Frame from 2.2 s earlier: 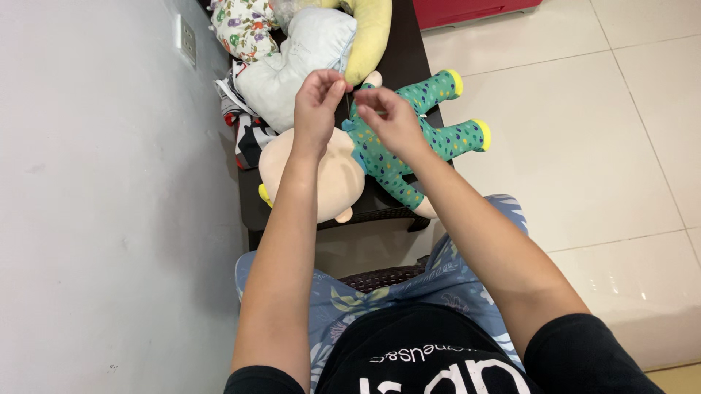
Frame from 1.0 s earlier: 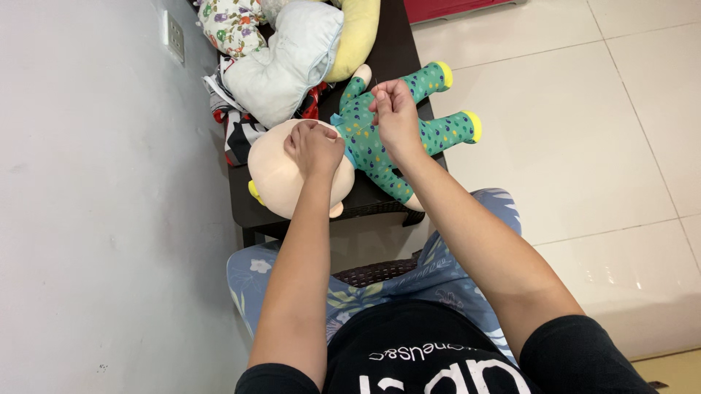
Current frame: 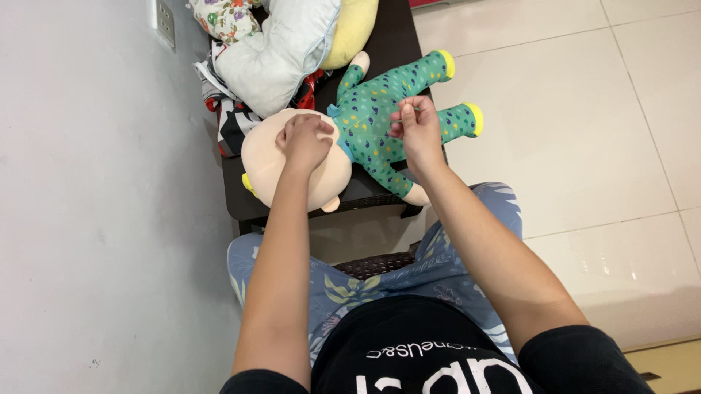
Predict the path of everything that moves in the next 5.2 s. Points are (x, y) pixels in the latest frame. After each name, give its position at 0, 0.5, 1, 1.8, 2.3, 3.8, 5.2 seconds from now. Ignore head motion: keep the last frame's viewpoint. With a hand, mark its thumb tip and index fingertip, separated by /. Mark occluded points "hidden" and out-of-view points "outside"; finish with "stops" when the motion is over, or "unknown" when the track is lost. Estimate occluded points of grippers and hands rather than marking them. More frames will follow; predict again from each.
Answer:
sewing needle with thread: (403, 105) (359, 129) (355, 129) (356, 129) (355, 129) (353, 133) (340, 136)
left hand: (328, 141)/(330, 133) (344, 147)/(335, 138) (349, 148)/(334, 135) (349, 147)/(335, 135) (348, 147)/(334, 134) (343, 148)/(337, 138) (343, 155)/(338, 145)
right hand: (405, 104)/(401, 107) (367, 132)/(365, 129) (367, 131)/(361, 129) (367, 128)/(360, 128) (366, 129)/(360, 127) (359, 134)/(355, 131) (357, 137)/(347, 138)

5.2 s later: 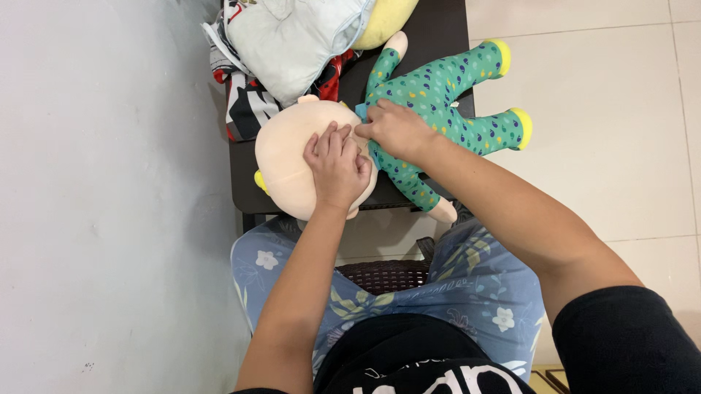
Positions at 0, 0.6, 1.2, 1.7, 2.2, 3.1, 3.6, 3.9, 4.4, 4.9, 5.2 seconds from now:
sewing needle with thread: (356, 134) (361, 132) (364, 148) (360, 155) (425, 107) (385, 148) stops
left hand: (358, 158)/(354, 147) (352, 157)/(354, 153) (351, 157)/(354, 156) (351, 159)/(352, 157) (349, 158)/(352, 158) (373, 156)/(359, 148) (373, 154)/(358, 148) (374, 153)/(359, 148) (365, 155)/(360, 151) stops
right hand: (376, 138)/(364, 137) (379, 135)/(372, 130) (378, 155)/(369, 145) (375, 159)/(367, 154) (426, 105)/(428, 106) (392, 150)/(392, 145) (391, 150)/(389, 145) (390, 148)/(388, 143) stops

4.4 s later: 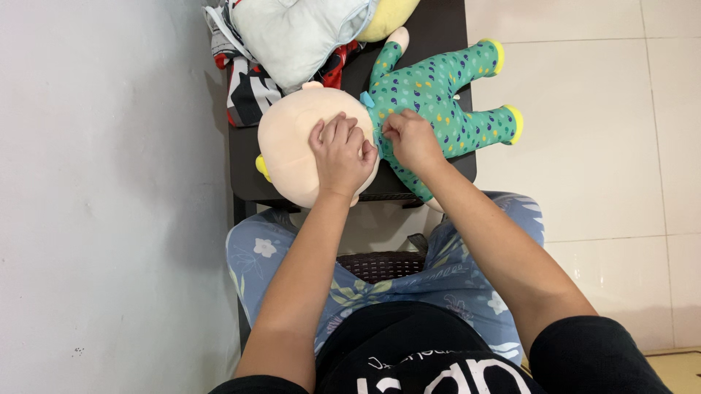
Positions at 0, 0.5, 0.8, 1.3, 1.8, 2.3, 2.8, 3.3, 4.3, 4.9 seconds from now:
sewing needle with thread: (382, 134) (382, 135) (381, 136) (378, 132) (382, 132) (378, 130) (378, 138) hidden hidden (365, 129)
left hand: (364, 143)/(359, 139) (365, 143)/(361, 140) (365, 142)/(361, 140) (367, 141)/(363, 138) (368, 139)/(363, 139) (368, 138)/(365, 140) (369, 138)/(359, 122) (363, 122)/(364, 119) (361, 141)/(361, 117) (356, 136)/(358, 131)
right hand: (389, 133)/(387, 130) (388, 133)/(388, 129) (387, 134)/(387, 130) (386, 133)/(385, 128) (389, 132)/(388, 128) (384, 131)/(384, 127) (383, 141)/(383, 134) (388, 146)/(388, 139) (378, 146)/(374, 137) (375, 151)/(368, 140)

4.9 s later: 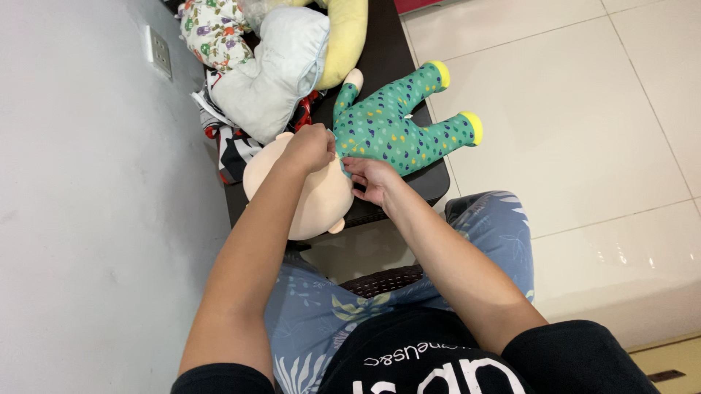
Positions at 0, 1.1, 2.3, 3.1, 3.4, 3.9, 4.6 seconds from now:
sewing needle with thread: (334, 151) (321, 114) (371, 124) (351, 158) stops
left hand: (328, 159)/(328, 154) (314, 115)/(314, 116) (339, 161)/(331, 142) (345, 159)/(326, 136) (342, 160)/(331, 148) stops
right hand: (349, 168)/(343, 160) (330, 120)/(329, 117) (372, 126)/(372, 128) (354, 156)/(358, 155) stops

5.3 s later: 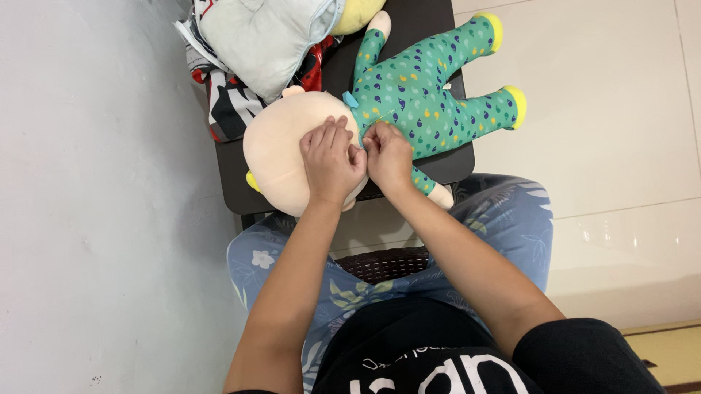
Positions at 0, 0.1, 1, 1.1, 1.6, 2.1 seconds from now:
right hand: (367, 140)/(372, 140) (367, 139)/(371, 139) (368, 146)/(372, 143) (368, 148)/(372, 147) (372, 145)/(372, 144) (368, 160)/(368, 151)

